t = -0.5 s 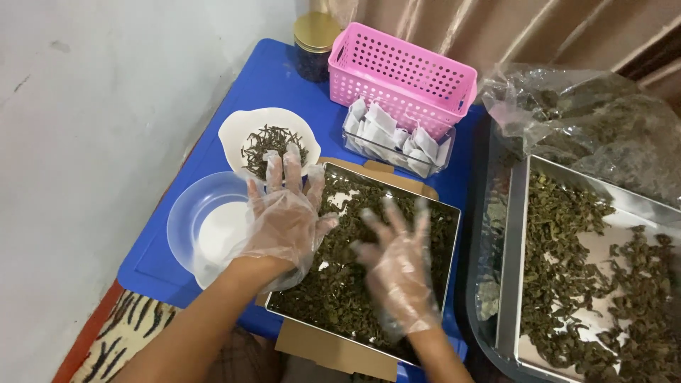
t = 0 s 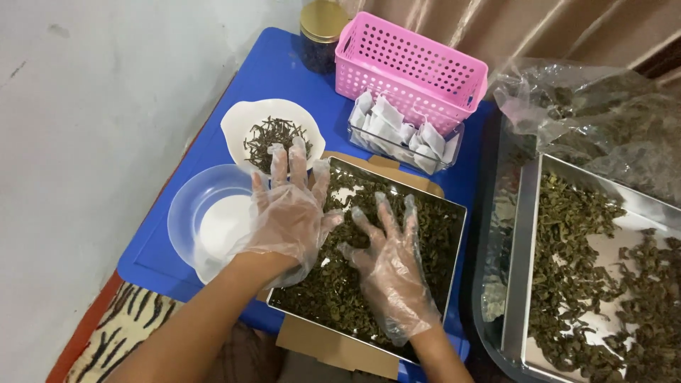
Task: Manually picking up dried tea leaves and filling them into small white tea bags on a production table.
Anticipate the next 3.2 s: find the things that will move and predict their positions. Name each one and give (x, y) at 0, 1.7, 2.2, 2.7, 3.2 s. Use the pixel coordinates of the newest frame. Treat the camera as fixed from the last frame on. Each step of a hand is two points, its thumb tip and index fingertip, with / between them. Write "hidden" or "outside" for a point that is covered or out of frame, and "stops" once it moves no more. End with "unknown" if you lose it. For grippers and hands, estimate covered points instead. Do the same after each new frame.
left hand: (344, 215)/(325, 163) (324, 202)/(308, 152) (317, 210)/(308, 162) (325, 217)/(320, 160) (319, 203)/(307, 149)
right hand: (353, 253)/(345, 218) (382, 262)/(324, 224) (364, 263)/(350, 236) (371, 250)/(331, 227) (349, 228)/(345, 226)

